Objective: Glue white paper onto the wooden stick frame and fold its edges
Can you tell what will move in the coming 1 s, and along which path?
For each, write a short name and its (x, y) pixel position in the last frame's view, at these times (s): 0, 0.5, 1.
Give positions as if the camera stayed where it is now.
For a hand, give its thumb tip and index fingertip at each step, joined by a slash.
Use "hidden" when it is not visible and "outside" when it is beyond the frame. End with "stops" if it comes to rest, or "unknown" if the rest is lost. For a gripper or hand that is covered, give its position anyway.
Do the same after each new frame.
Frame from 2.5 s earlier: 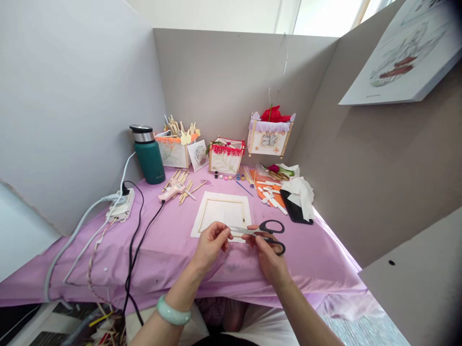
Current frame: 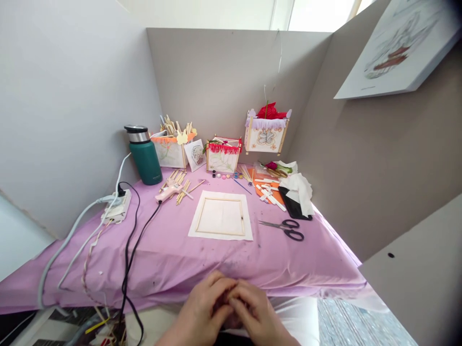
left hand: (225, 306)/(237, 292) (234, 296)/(237, 300) (229, 310)/(230, 323)
right hand: (235, 298)/(234, 309) (234, 293)/(226, 312) (230, 317)/(225, 321)

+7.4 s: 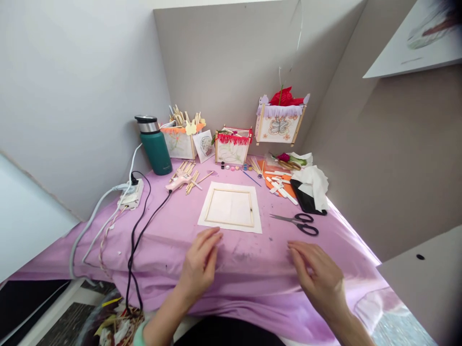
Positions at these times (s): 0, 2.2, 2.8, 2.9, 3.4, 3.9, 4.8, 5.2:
pink hot glue gun: (178, 182) (178, 182) (178, 182) (178, 182) (178, 182) (182, 177) (288, 243) (298, 221)
left hand: (215, 249)/(223, 235) (108, 233)/(103, 245) (196, 227)/(199, 224) (197, 225)/(202, 220) (180, 192)/(180, 185) (179, 183)/(175, 186) (249, 256)/(256, 243) (198, 224)/(197, 219)
right hand: (294, 254)/(289, 249) (268, 235)/(265, 238) (268, 232)/(265, 236) (266, 229)/(262, 232) (266, 227)/(264, 227) (267, 228)/(263, 229) (274, 247)/(268, 245) (288, 223)/(291, 243)

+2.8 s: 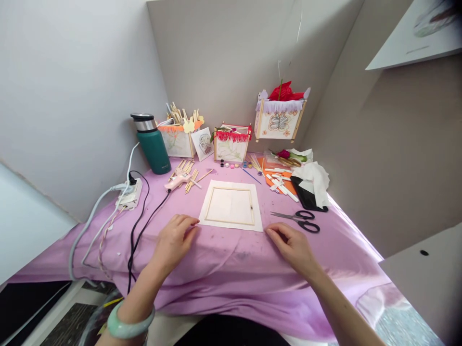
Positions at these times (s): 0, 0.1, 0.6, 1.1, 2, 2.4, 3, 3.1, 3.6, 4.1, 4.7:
pink hot glue gun: (178, 181) (178, 181) (178, 181) (181, 176) (291, 242) (300, 219) (308, 225) stops
left hand: (196, 226)/(199, 223) (197, 225)/(202, 219) (180, 191)/(180, 185) (178, 182)/(175, 185) (251, 255)/(258, 242) (199, 223)/(197, 218) (197, 221)/(199, 220) (197, 220)/(199, 221) (196, 220)/(198, 223) (196, 225)/(198, 227) (209, 230)/(213, 227)
right hand: (269, 230)/(267, 234) (267, 228)/(263, 230) (268, 225)/(265, 225) (268, 226)/(265, 227) (277, 245)/(270, 244) (290, 221)/(294, 241) (271, 232)/(270, 235) (263, 230)/(262, 232) (266, 228)/(264, 234) (269, 230)/(266, 235) (260, 234)/(258, 234)

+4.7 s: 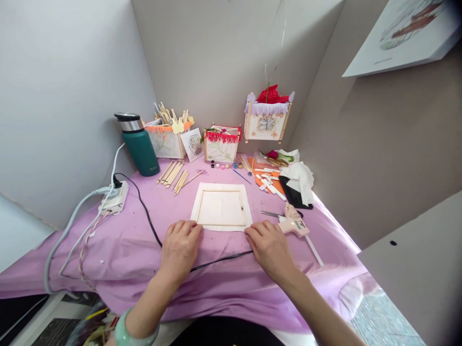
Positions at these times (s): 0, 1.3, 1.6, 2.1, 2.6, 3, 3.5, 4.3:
pink hot glue gun: (292, 222) (292, 222) (296, 223) (326, 245) (279, 222) (276, 222) (274, 226) (211, 227)
left hand: (198, 232)/(202, 229) (226, 240)/(227, 240) (280, 239)/(282, 229) (301, 264)/(303, 245) (233, 222)/(248, 220) (234, 222)/(248, 222) (201, 219)/(209, 212) (187, 231)/(192, 230)
right hand: (249, 233)/(247, 234) (277, 242)/(270, 239) (290, 255)/(285, 263) (302, 246)/(287, 239) (266, 230)/(262, 239) (264, 231)/(258, 234) (260, 238)/(256, 233) (207, 243)/(210, 257)

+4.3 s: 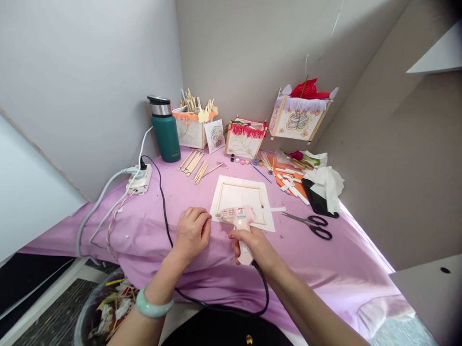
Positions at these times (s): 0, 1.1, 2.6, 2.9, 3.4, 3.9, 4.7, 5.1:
pink hot glue gun: (240, 220) (240, 221) (276, 229) (282, 230) (292, 232) (300, 234) (304, 242) (261, 201)
left hand: (209, 220)/(213, 219) (207, 221)/(212, 219) (209, 221)/(213, 219) (209, 221)/(212, 218) (209, 221)/(213, 218) (209, 221)/(212, 218) (209, 221)/(212, 218) (259, 239)/(260, 240)
right hand: (232, 235)/(234, 250) (233, 235)/(235, 249) (266, 241)/(265, 252) (272, 242)/(271, 254) (281, 244)/(281, 256) (288, 245)/(288, 260) (290, 252)/(292, 268) (257, 206)/(244, 204)

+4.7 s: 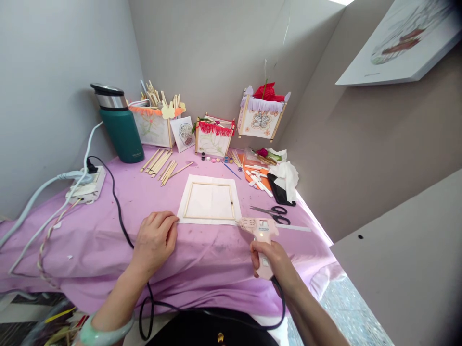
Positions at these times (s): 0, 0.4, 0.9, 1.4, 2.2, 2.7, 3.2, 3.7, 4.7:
pink hot glue gun: (262, 233) (221, 199) (152, 170) (155, 174) stops
left hand: (175, 224)/(179, 221) (220, 236)/(223, 237) (156, 175)/(151, 184) (198, 214)/(204, 216) (199, 214)/(204, 218) (204, 216)/(205, 218) (203, 220)/(204, 218) (205, 211)/(204, 216) (220, 229)/(220, 221)
right hand: (252, 243)/(254, 258) (219, 204)/(208, 203) (236, 219)/(233, 219) (223, 223)/(222, 225) (223, 215)/(223, 218) (223, 215)/(222, 217) (223, 215)/(223, 216) (223, 213)/(223, 215) (247, 204)/(242, 200)

